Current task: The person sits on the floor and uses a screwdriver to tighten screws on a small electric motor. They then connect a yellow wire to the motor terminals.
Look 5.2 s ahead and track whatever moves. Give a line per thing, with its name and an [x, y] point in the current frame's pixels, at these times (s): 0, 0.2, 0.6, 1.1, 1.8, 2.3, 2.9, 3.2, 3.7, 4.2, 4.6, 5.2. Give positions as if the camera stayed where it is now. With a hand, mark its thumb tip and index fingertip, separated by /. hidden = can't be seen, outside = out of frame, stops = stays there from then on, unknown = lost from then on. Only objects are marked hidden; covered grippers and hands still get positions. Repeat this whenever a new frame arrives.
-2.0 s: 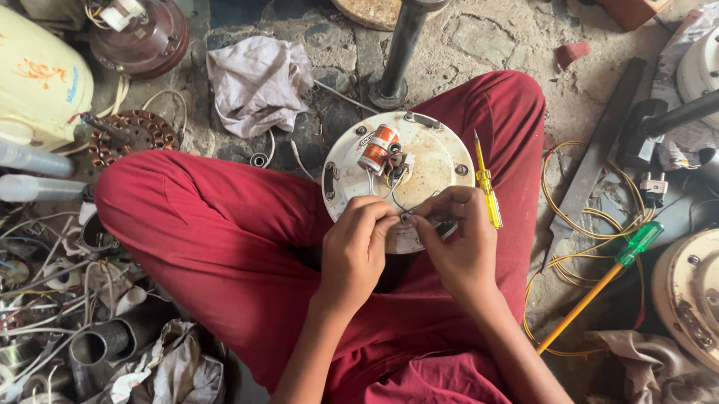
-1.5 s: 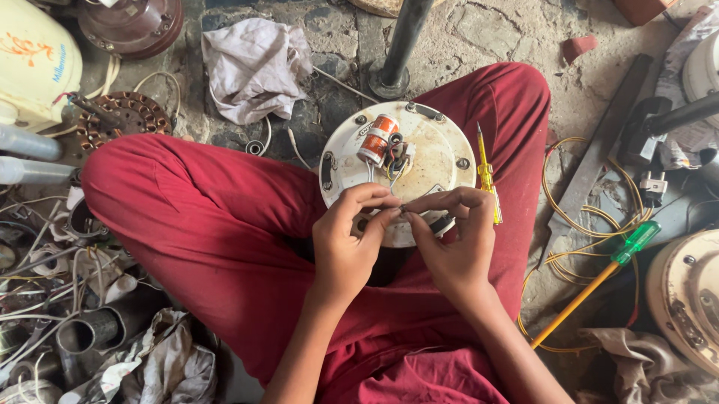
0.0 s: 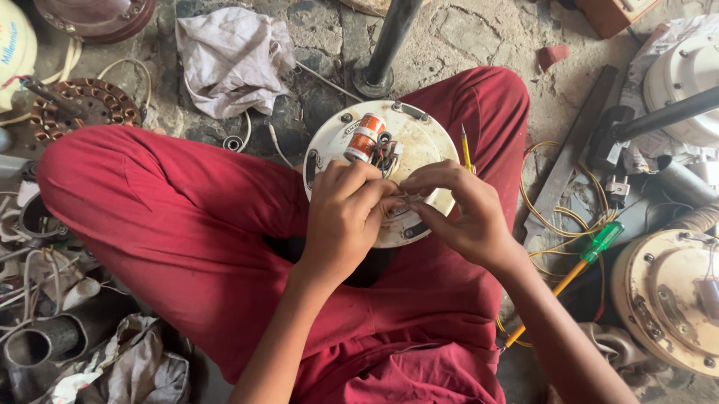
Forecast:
left hand: [396, 201]/[392, 192] [396, 200]/[394, 189] [397, 202]/[393, 192] [397, 198]/[394, 188] [393, 194]/[390, 184] [377, 194]/[382, 181] [387, 192]/[386, 181] [376, 193]/[382, 180] [377, 200]/[385, 180] [375, 196]/[385, 186] [378, 193]/[382, 187] [371, 197]/[381, 186]
right hand: [416, 208]/[416, 183] [414, 201]/[419, 188] [418, 204]/[422, 197] [419, 186]/[439, 160] [418, 191]/[429, 195] [416, 186]/[414, 158] [408, 186]/[420, 176] [421, 181]/[432, 156] [408, 196]/[415, 191] [407, 191]/[405, 170] [408, 205]/[431, 176] [410, 210]/[410, 205]

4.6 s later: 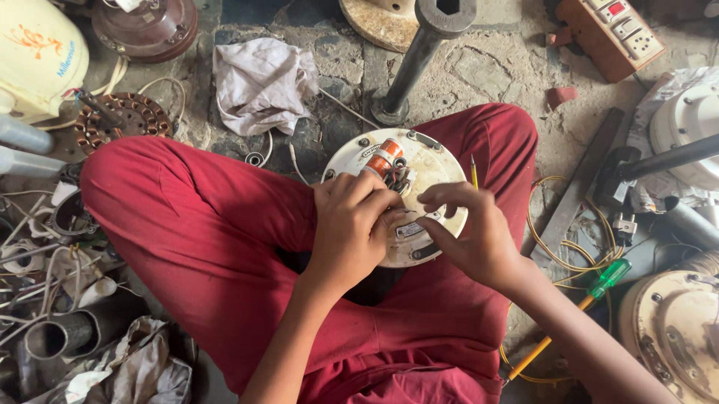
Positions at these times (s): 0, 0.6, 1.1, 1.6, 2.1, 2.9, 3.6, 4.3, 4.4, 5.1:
left hand: [394, 212]/[398, 206] [387, 215]/[397, 206] [394, 221]/[397, 206] [385, 245]/[384, 217] [381, 233]/[382, 220] [391, 237]/[392, 216] [392, 230]/[399, 210] [387, 225]/[383, 209] [388, 225]/[385, 208] [402, 206]/[392, 206]
right hand: [421, 225]/[445, 198] [423, 231]/[424, 224] [425, 214]/[421, 214] [418, 240]/[436, 237] [409, 239]/[433, 223] [413, 232]/[430, 220] [412, 226]/[425, 224] [397, 199]/[416, 156] [396, 197]/[414, 153] [533, 160]/[501, 129]

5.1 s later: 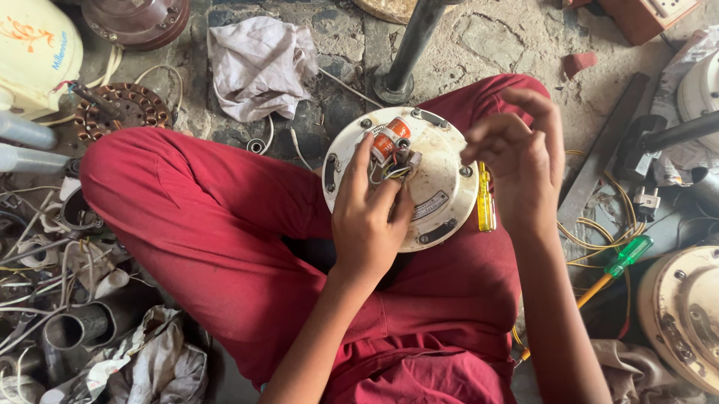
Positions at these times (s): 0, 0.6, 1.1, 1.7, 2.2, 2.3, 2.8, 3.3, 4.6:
left hand: [404, 189]/[394, 189] [407, 194]/[400, 186] [410, 201]/[402, 189] [406, 198]/[402, 186] [397, 202]/[401, 187] [398, 202]/[402, 187] [405, 198]/[397, 188] [396, 185]/[385, 188] [403, 182]/[396, 183]
right hand: [542, 136]/[509, 103] [439, 194]/[453, 165] [422, 193]/[445, 176] [424, 203]/[440, 179] [423, 209]/[430, 203] [429, 208]/[430, 201] [438, 156]/[451, 121] [398, 155]/[389, 113] [397, 154]/[395, 109]

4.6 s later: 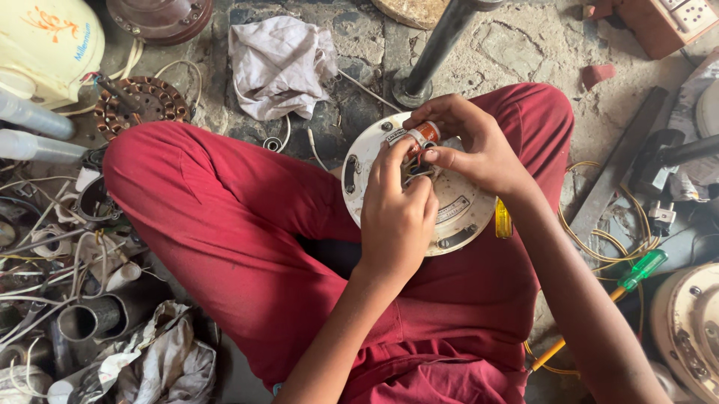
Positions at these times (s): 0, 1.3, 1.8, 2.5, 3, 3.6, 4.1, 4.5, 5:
yellow tester screwdriver: [502, 215] [537, 183] [500, 227] [498, 226] [499, 224] [502, 222] [497, 222] [511, 219] [504, 216]
round white fan motor with orange capacitor and wires: [418, 184] [434, 184] [440, 184] [438, 183] [438, 184] [439, 182] stops
left hand: [428, 185]/[421, 186] [433, 186]/[431, 181] [437, 186]/[435, 180] stops
right hand: [423, 157]/[421, 113] [533, 200]/[546, 186] [499, 244]/[500, 220] [493, 242]/[498, 220] [494, 241]/[499, 219] [486, 234]/[500, 219] [477, 235]/[501, 213] [499, 220]/[510, 197] [484, 224]/[502, 193]

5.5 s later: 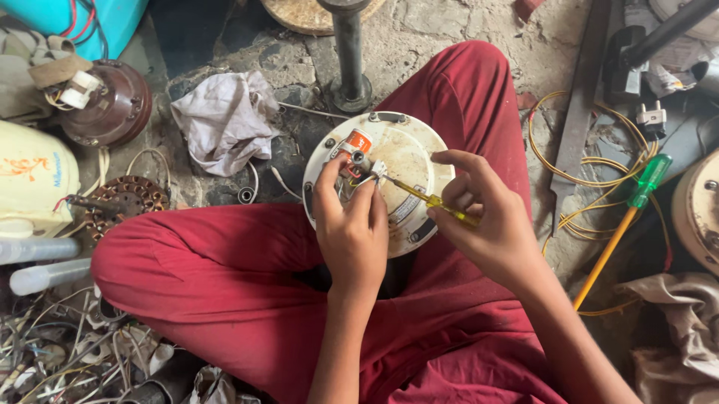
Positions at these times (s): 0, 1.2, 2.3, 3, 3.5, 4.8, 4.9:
right hand: [435, 209]/[441, 157] [426, 213]/[433, 144] [425, 218]/[433, 197] [433, 208]/[440, 170] [432, 215]/[440, 165] [433, 223]/[456, 195] [433, 224]/[456, 194]

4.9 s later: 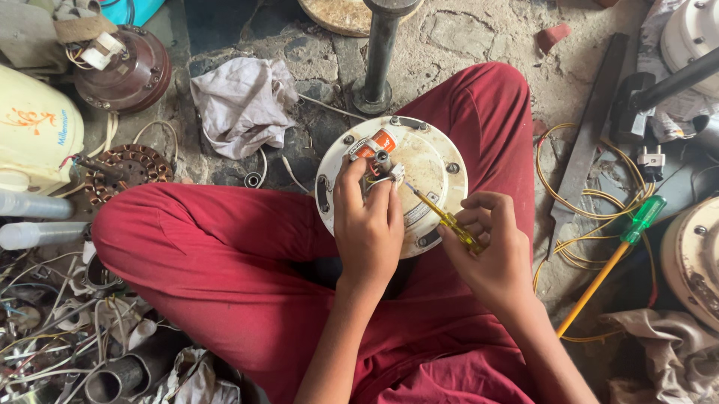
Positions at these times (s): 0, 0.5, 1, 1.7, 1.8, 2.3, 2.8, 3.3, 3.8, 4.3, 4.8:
yellow tester screwdriver: [447, 219] [444, 219] [441, 219] [444, 210] [442, 217] [442, 220] [441, 218] [444, 213] [446, 210] [435, 201] [444, 208]
right hand: [444, 229]/[470, 203] [438, 228]/[468, 201] [436, 228]/[467, 202] [441, 223]/[463, 192] [436, 227]/[461, 196] [437, 229]/[469, 204] [435, 228]/[470, 203] [436, 224]/[470, 188] [435, 215]/[473, 184] [437, 212]/[468, 189] [430, 214]/[464, 188]

